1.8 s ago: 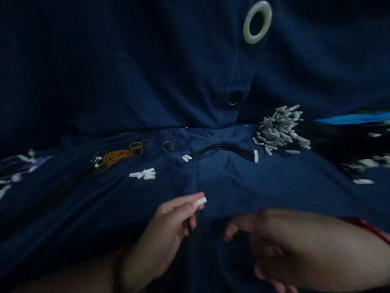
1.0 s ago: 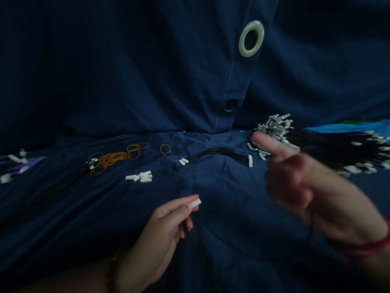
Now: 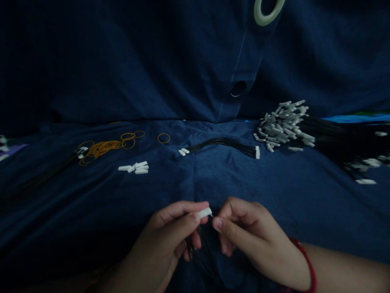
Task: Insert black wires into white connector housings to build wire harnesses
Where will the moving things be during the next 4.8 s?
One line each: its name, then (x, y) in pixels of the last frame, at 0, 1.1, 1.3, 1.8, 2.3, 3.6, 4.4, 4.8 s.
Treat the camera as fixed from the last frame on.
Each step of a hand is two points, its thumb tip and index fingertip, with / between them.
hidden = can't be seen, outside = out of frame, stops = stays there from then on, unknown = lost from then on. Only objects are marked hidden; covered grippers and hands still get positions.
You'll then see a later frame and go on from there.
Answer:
white connector housing: (204, 213) (206, 213) (200, 205) (199, 202) (200, 204) (202, 204) (200, 205) (204, 207)
bunch of black wires: (205, 260) (209, 263) (202, 259) (205, 257) (204, 252) (213, 256) (207, 260) (207, 251)
left hand: (205, 215)/(209, 210) (204, 214)/(211, 208) (200, 205)/(205, 200) (200, 202)/(205, 199) (200, 205)/(206, 201) (200, 204)/(206, 199) (201, 206)/(208, 201) (201, 206)/(209, 202)
right hand: (214, 224)/(220, 236) (217, 226)/(221, 226) (242, 237)/(220, 211) (270, 277)/(261, 279) (246, 279)/(222, 280) unknown

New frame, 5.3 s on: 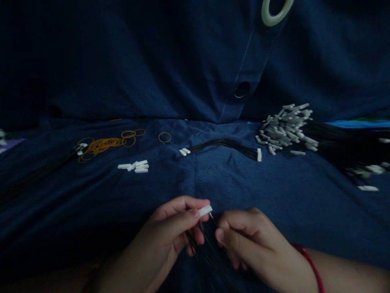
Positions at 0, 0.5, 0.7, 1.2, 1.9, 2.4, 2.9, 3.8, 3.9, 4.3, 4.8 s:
white connector housing: (205, 211) (205, 211) (206, 212) (209, 216) (201, 206) (200, 205) (203, 208) (208, 213) (207, 212) (206, 210) (216, 222)
bunch of black wires: (207, 254) (207, 254) (209, 257) (210, 261) (204, 262) (207, 259) (207, 256) (210, 259) (210, 258) (207, 257) (221, 275)
left hand: (200, 212)/(210, 207) (202, 211)/(210, 206) (207, 213)/(212, 208) (210, 216)/(214, 212) (200, 205)/(206, 200) (199, 206)/(205, 200) (200, 207)/(208, 206) (205, 213)/(212, 207) (204, 211)/(211, 205) (203, 210)/(210, 204) (214, 219)/(219, 214)
right hand: (216, 230)/(226, 256) (215, 228)/(224, 254) (215, 230)/(226, 255) (216, 233)/(222, 256) (257, 232)/(233, 224) unknown

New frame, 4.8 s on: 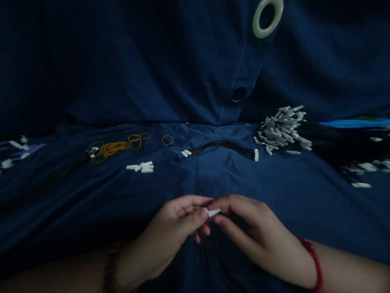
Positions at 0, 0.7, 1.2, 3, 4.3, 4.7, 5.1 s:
white connector housing: (213, 212) (213, 208) (212, 207) (202, 196) (199, 195) (200, 195) (202, 203)
bunch of black wires: (216, 254) (224, 255) (220, 253) (208, 235) (211, 238) (207, 239) (207, 238)
left hand: (211, 210)/(216, 206) (214, 214)/(210, 192) (206, 200)/(207, 187) (198, 200)/(199, 194) (199, 198)/(203, 189) (200, 199)/(202, 190) (203, 205)/(205, 199)
right hand: (219, 217)/(208, 214) (222, 210)/(216, 210) (220, 211)/(215, 210) (233, 259)/(215, 255) unknown

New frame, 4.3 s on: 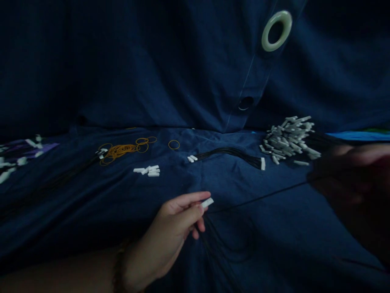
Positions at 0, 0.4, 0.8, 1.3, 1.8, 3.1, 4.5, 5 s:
white connector housing: (207, 203) (208, 203) (210, 211) (210, 211) (210, 211) (211, 212) (205, 202) (204, 201)
bunch of black wires: (219, 248) (217, 249) (215, 249) (216, 249) (216, 249) (220, 248) (214, 241) (217, 244)
left hand: (208, 206)/(211, 197) (208, 207)/(210, 197) (212, 214)/(213, 207) (210, 214)/(213, 208) (210, 213)/(213, 207) (212, 216)/(216, 208) (206, 206)/(211, 200) (203, 204)/(209, 198)

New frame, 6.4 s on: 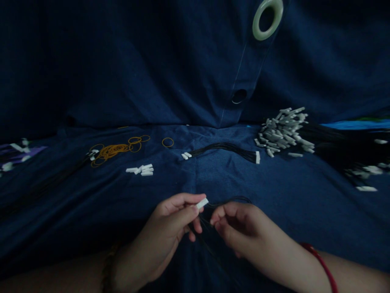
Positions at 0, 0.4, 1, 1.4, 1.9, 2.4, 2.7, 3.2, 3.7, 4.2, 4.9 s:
white connector housing: (202, 203) (200, 201) (202, 205) (202, 205) (204, 208) (206, 209) (206, 210) (208, 212) (210, 215) (199, 199) (200, 202)
bunch of black wires: (212, 244) (215, 242) (214, 242) (215, 242) (215, 244) (216, 245) (217, 247) (216, 248) (216, 253) (215, 238) (213, 245)
left hand: (200, 206)/(206, 197) (199, 204)/(205, 197) (205, 206)/(210, 201) (203, 206)/(208, 201) (206, 211)/(211, 205) (206, 212)/(211, 205) (206, 213)/(211, 206) (208, 214)/(212, 207) (210, 215)/(214, 210) (200, 200)/(205, 195) (201, 202)/(207, 199)

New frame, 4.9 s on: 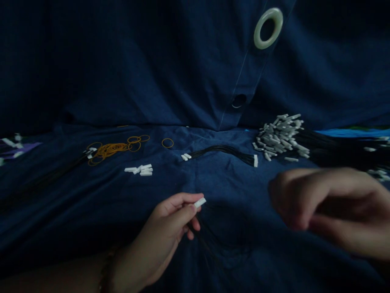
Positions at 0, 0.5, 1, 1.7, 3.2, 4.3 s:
white connector housing: (200, 203) (200, 203) (201, 205) (200, 205) (201, 207) (212, 215)
bunch of black wires: (214, 246) (214, 242) (213, 244) (208, 241) (209, 242) (226, 260)
left hand: (201, 203)/(207, 200) (201, 204)/(206, 199) (203, 205)/(207, 202) (199, 208)/(204, 202) (201, 209)/(206, 203) (212, 215)/(215, 206)
right hand: (292, 220)/(279, 228) (263, 280)/(268, 292) (247, 207)/(247, 218) (228, 235)/(231, 258) (219, 231)/(225, 255) (224, 224)/(219, 224)

